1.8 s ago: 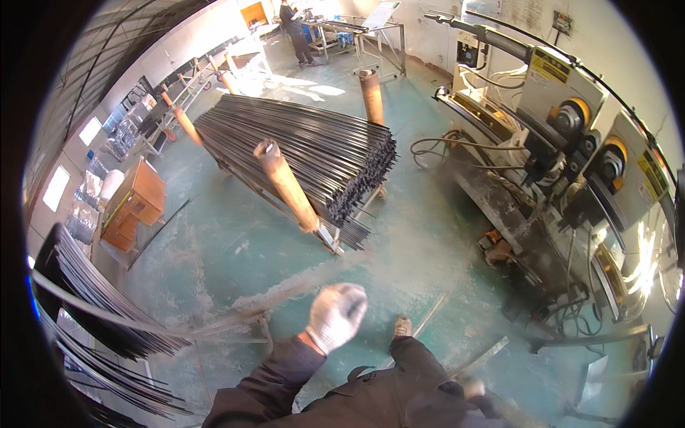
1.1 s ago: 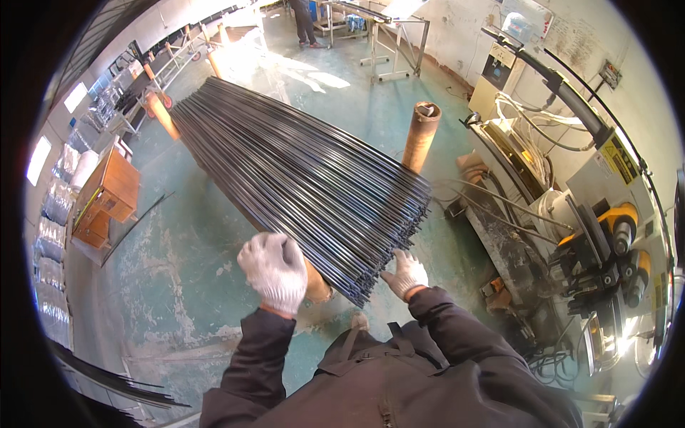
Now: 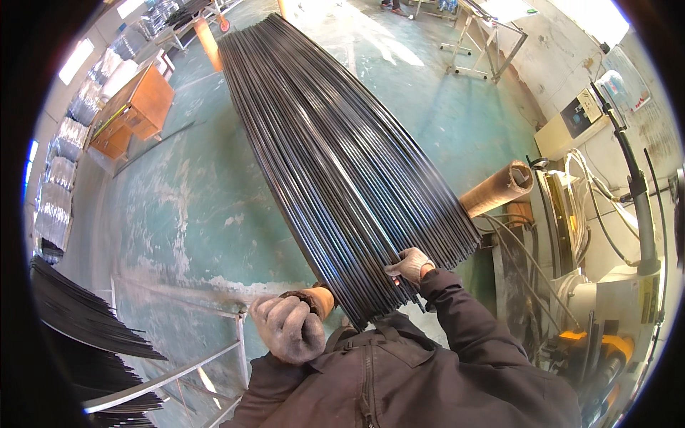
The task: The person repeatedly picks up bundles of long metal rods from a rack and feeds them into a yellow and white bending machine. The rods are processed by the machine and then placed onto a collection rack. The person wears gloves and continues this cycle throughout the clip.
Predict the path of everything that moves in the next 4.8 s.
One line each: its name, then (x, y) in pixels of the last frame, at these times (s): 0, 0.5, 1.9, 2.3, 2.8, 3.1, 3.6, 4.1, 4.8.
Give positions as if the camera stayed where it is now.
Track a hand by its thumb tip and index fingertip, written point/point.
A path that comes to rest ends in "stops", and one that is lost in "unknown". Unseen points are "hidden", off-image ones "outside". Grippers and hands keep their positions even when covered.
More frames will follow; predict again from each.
bundle of long dark metal rods: (348, 190) (351, 190) (448, 362) (540, 389) (584, 378) (589, 363) (579, 353) (573, 377) (573, 378)
left hand: (308, 316)/(307, 307) (307, 313)/(308, 309) (430, 289)/(430, 299) (575, 301)/(574, 293) (621, 245)/(617, 244) (605, 229)/(601, 237) (602, 263)/(599, 272) (595, 259)/(590, 262) (600, 266)/(596, 273)
right hand: (385, 270)/(399, 256) (391, 257)/(393, 261) outside outside outside/(557, 427) (573, 414)/(574, 409) (563, 394)/(563, 394) (571, 389)/(570, 386) (572, 395)/(562, 387)

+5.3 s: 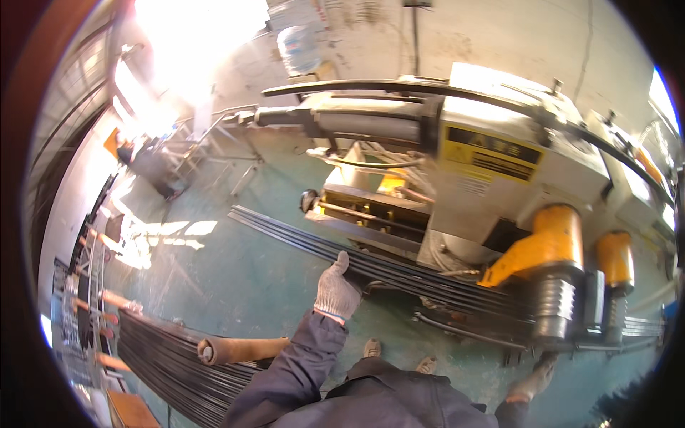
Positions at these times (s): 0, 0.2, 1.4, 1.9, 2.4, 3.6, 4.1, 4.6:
bundle of long dark metal rods: (471, 297) (455, 289) (493, 310) (471, 341) (512, 315) (559, 315) (576, 321) (586, 362)
left hand: (341, 253)/(360, 249) (284, 230)/(296, 225) (223, 212)/(240, 210) (355, 317)/(361, 312) (352, 283)/(361, 276) unknown
right hand: (549, 361)/(550, 352) (521, 369)/(520, 368) (473, 364)/(466, 371) (494, 377)/(493, 381) (524, 388)/(523, 391) unknown

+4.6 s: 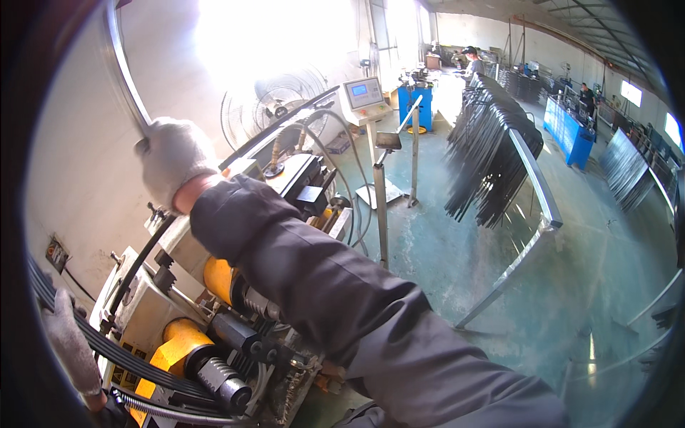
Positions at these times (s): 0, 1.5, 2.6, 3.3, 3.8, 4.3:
bundle of long dark metal rods: (260, 374) (253, 368) (264, 359) (316, 362) (561, 256) (524, 183)
right hand: (143, 147)/(154, 154) (160, 134)/(171, 131) (282, 338)/(266, 329) (311, 341)/(306, 341) (550, 247)/(551, 247) (539, 184)/(538, 184)

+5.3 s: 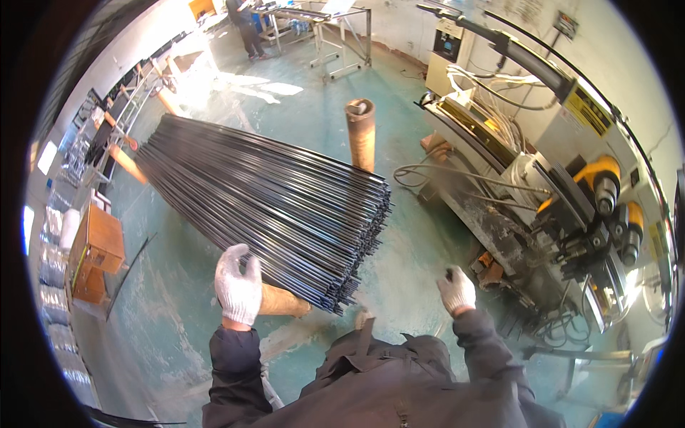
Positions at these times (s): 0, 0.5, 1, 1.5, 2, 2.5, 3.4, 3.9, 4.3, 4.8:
bundle of long dark metal rods: hidden hidden (293, 155) (282, 158) (296, 209) (306, 225) (570, 251) (578, 210) (570, 213) (584, 231)
left hand: (252, 260)/(244, 248) (256, 267)/(251, 259) (253, 265)/(248, 259) (253, 263)/(248, 257) (324, 237)/(326, 239) (329, 225)/(331, 228) (499, 110)/(496, 105) (485, 94)/(489, 102) (506, 121)/(510, 125) (503, 114)/(507, 122)
right hand: (440, 282)/(448, 271) (362, 193)/(371, 175) (359, 192)/(364, 188) (345, 201)/(355, 196) (419, 301)/(436, 299) (492, 358)/(496, 362) (596, 319)/(592, 317) (609, 261)/(608, 256) (603, 253)/(598, 247) (600, 253)/(591, 250)

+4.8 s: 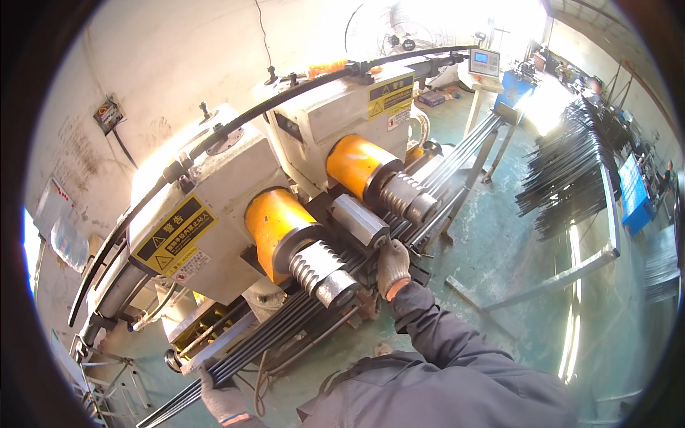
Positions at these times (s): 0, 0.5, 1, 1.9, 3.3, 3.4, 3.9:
bundle of long dark metal rods: (353, 270) (351, 270) (315, 305) (263, 344) (336, 311) (335, 304) (360, 258)
left hand: (198, 371)/(206, 362) (192, 373)/(199, 362) (222, 365)/(225, 351) (146, 418)/(145, 411) (252, 376)/(251, 374) (249, 375)/(249, 372) (197, 382)/(201, 370)
right hand: (384, 231)/(376, 247) (376, 236)/(373, 247) (394, 253)/(390, 248) (429, 331)/(434, 334) (411, 303)/(417, 309) (412, 306)/(416, 312) (405, 245)/(395, 245)

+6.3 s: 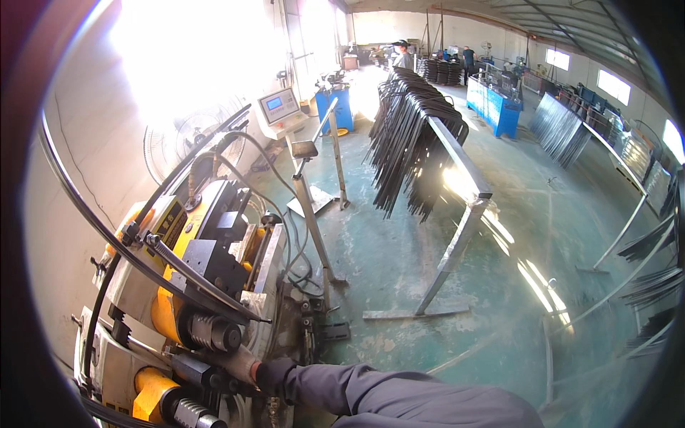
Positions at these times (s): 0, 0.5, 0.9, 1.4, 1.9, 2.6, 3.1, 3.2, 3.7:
bundle of long dark metal rods: (209, 374) (213, 371) (214, 376) (220, 391) (221, 388) (222, 385) (409, 329) (457, 293) (472, 178)
right hand: (205, 355)/(204, 348) (203, 353)/(202, 344) (209, 358)/(206, 348) (223, 360)/(220, 357) (222, 365)/(219, 355) (225, 374)/(224, 366) (397, 308)/(397, 309) (442, 276)/(442, 277) (476, 174)/(477, 171)

